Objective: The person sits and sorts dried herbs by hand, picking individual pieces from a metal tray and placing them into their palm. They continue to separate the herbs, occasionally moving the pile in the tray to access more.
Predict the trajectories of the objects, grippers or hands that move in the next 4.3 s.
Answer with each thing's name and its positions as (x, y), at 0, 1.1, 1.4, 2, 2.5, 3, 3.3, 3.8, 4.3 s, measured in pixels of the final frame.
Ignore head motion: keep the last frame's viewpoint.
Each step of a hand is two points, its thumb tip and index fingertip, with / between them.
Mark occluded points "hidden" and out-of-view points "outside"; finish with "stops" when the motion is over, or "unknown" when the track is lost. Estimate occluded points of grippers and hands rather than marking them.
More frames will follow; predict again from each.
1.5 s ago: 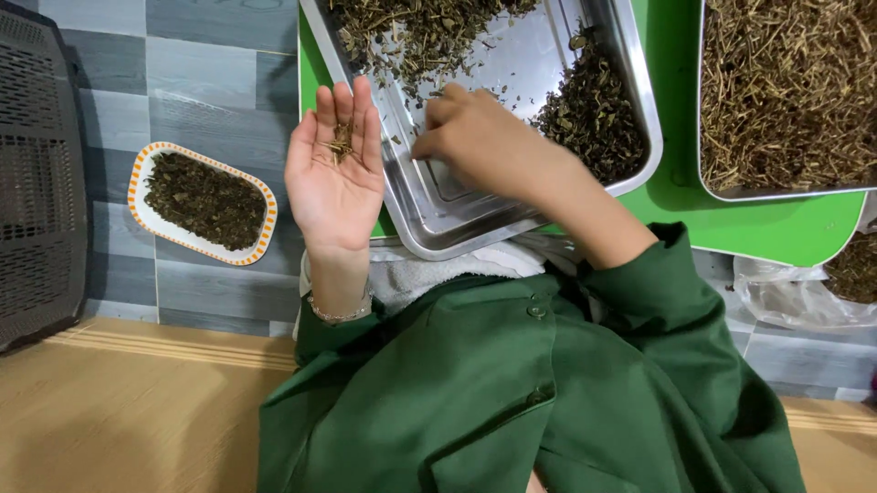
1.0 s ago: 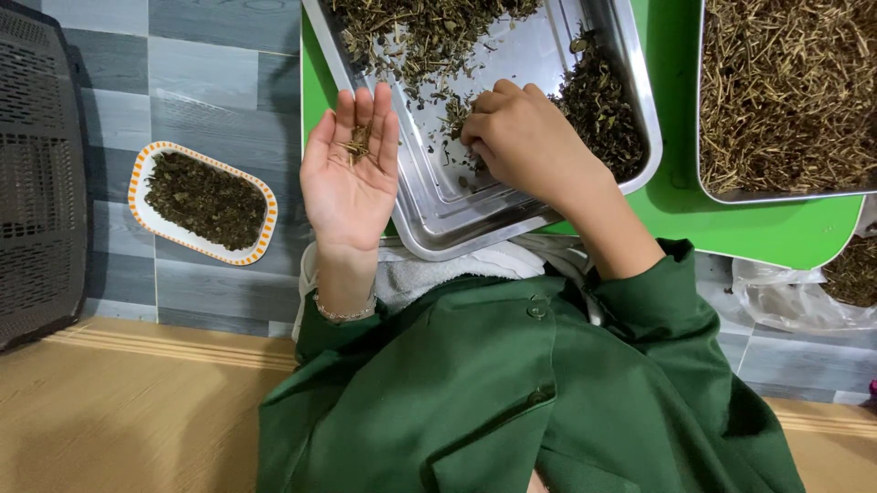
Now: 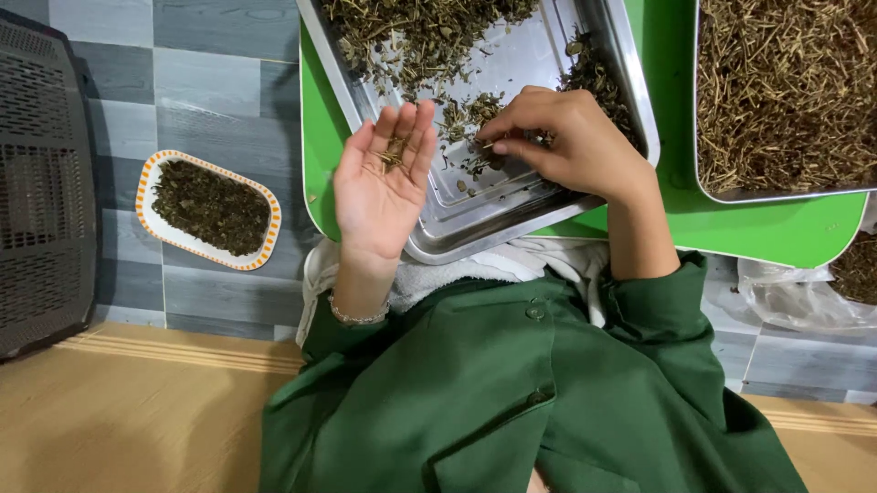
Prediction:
bunch of dried herb stems: (392, 153) (463, 173) (462, 177) (423, 158) (413, 155) (424, 155) (410, 151) (413, 150) (430, 156)
left hand: (371, 127)/(392, 110) (446, 144)/(483, 128) (448, 142)/(488, 124) (406, 128)/(443, 101) (394, 125)/(426, 99) (405, 122)/(441, 95) (390, 121)/(425, 90) (393, 120)/(428, 93) (413, 130)/(448, 105)
right hand: (492, 149)/(480, 137) (474, 167)/(474, 148) (490, 181)/(494, 175) (552, 163)/(552, 147) (477, 156)/(478, 153) (448, 166)/(451, 159) (487, 160)/(491, 144) (492, 165)/(490, 152) (449, 161)/(446, 141)

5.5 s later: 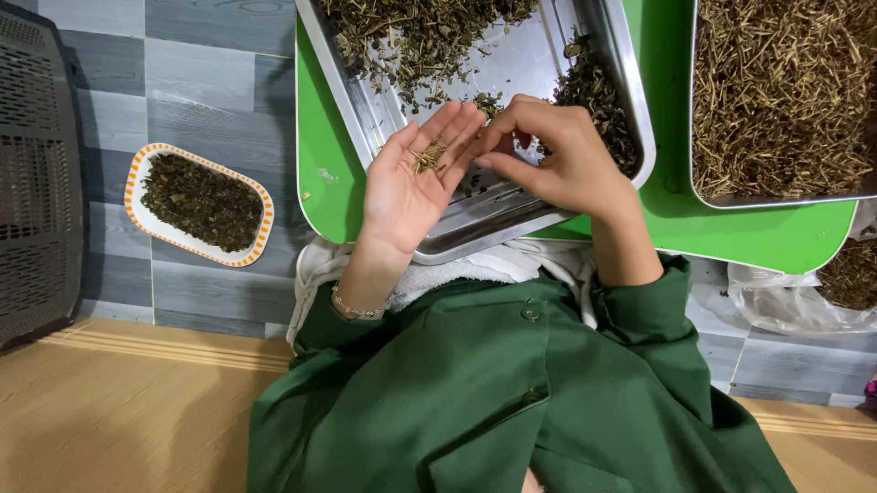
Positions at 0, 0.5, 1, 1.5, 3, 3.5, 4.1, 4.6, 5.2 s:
right hand: (479, 163)/(481, 148) (519, 141)/(514, 131) (510, 135)/(498, 124) (511, 132)/(514, 133) (522, 96)/(519, 89) (510, 99)/(514, 95) (531, 105)/(530, 113) (534, 182)/(530, 185) (531, 185)/(538, 175)

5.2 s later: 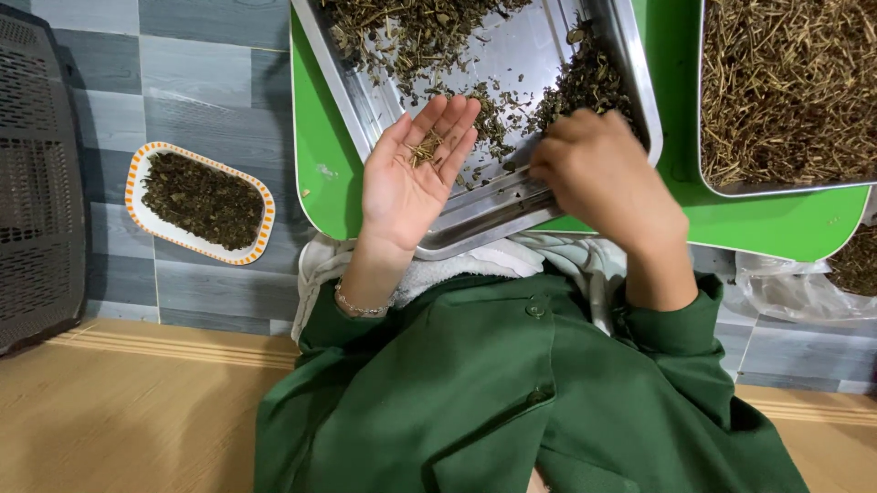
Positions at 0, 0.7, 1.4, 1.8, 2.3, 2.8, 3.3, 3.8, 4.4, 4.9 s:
bunch of dried herb stems: (425, 149) (427, 146) (419, 151) (401, 142) (406, 142) (408, 143) (416, 146) (417, 146) (415, 146) (427, 151)
left hand: (407, 117)/(442, 100) (410, 115)/(449, 100) (393, 114)/(431, 97) (375, 113)/(405, 87) (383, 111)/(416, 90) (386, 111)/(419, 92) (395, 112)/(428, 98) (398, 111)/(435, 94) (394, 115)/(431, 93) (409, 117)/(450, 100)
right hand: (534, 176)/(541, 166) (521, 159)/(531, 155) (482, 96)/(491, 87) (504, 118)/(497, 107) (492, 107)/(503, 108) (503, 95)/(502, 92) (510, 99)/(514, 75) (510, 96)/(506, 84) (523, 156)/(528, 147) (458, 149)/(452, 136)

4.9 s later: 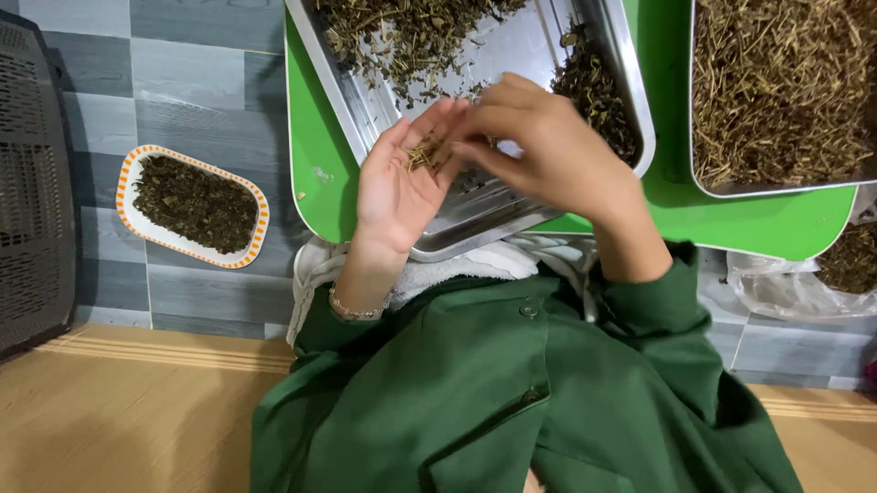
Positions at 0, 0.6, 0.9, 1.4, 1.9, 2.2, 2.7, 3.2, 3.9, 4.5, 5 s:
bunch of dried herb stems: (422, 155) (411, 147) (404, 149) (383, 148) (387, 149) (389, 148) (406, 149) stops
left hand: (404, 120)/(445, 103) (388, 118)/(421, 100) (383, 116)/(413, 98) (354, 123)/(379, 101) (360, 122)/(384, 102) (362, 120)/(387, 103) (384, 118)/(418, 98) stops
right hand: (454, 153)/(448, 140) (469, 132)/(483, 136) (477, 140)/(493, 129) (512, 110)/(495, 91) (482, 109)/(491, 109) (485, 105)/(483, 104) (491, 85)/(489, 86) (468, 69)/(473, 68) (502, 96)/(502, 94) (508, 95)/(505, 94) (508, 106)/(506, 99)

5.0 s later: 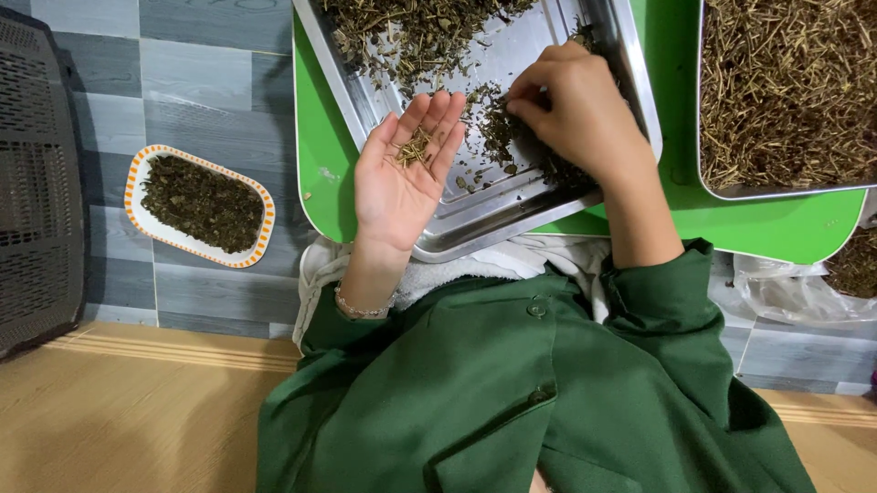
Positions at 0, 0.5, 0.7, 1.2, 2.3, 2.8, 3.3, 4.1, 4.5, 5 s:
left hand: (394, 116)/(425, 100) (392, 114)/(426, 98) (392, 115)/(426, 100) (406, 119)/(444, 101) (402, 122)/(440, 104) (402, 124)/(432, 106) (402, 124)/(433, 107) (409, 124)/(447, 107) (414, 125)/(449, 106) (398, 121)/(430, 98)
right hand: (514, 108)/(511, 101) (518, 100)/(516, 98) (514, 99)/(515, 101) (485, 129)/(495, 123) (513, 101)/(516, 93) (514, 110)/(511, 103) (497, 114)/(499, 115) (505, 94)/(508, 103) (440, 144)/(450, 137) (543, 91)/(573, 97)

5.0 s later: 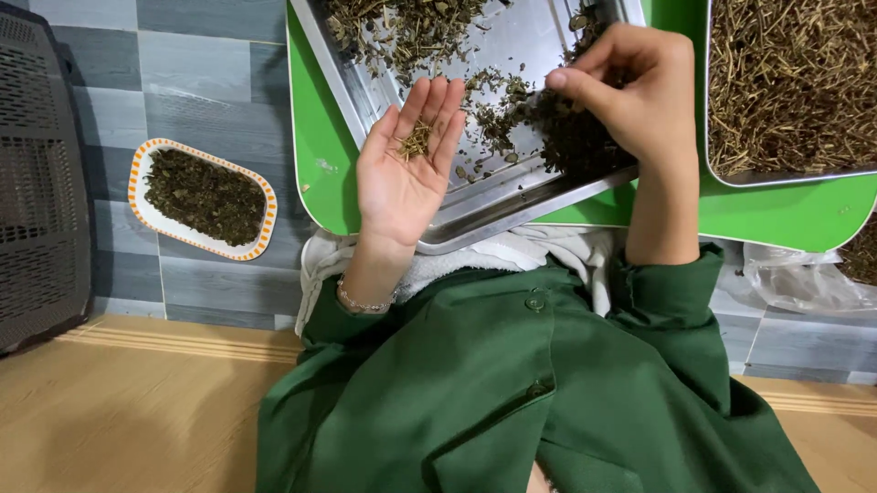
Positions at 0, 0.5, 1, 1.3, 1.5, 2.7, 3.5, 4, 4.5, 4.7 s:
bunch of dried herb stems: (415, 140) (419, 139) (418, 139) (419, 141) (418, 141) (418, 139) (428, 145) (430, 146) (439, 152) (426, 145)
left hand: (395, 108)/(427, 83) (399, 108)/(432, 87) (398, 108)/(430, 88) (399, 109)/(431, 90) (397, 109)/(428, 90) (400, 107)/(429, 88) (414, 109)/(455, 94) (418, 111)/(459, 95) (428, 119)/(461, 111) (411, 106)/(453, 90)
right hand: (545, 75)/(576, 80) (513, 119)/(515, 103) (516, 104)/(514, 84) (544, 87)/(522, 71) (543, 101)/(527, 89) (499, 113)/(513, 117) (523, 116)/(520, 111) (534, 119)/(526, 106) (472, 156)/(451, 125) (542, 104)/(551, 81)

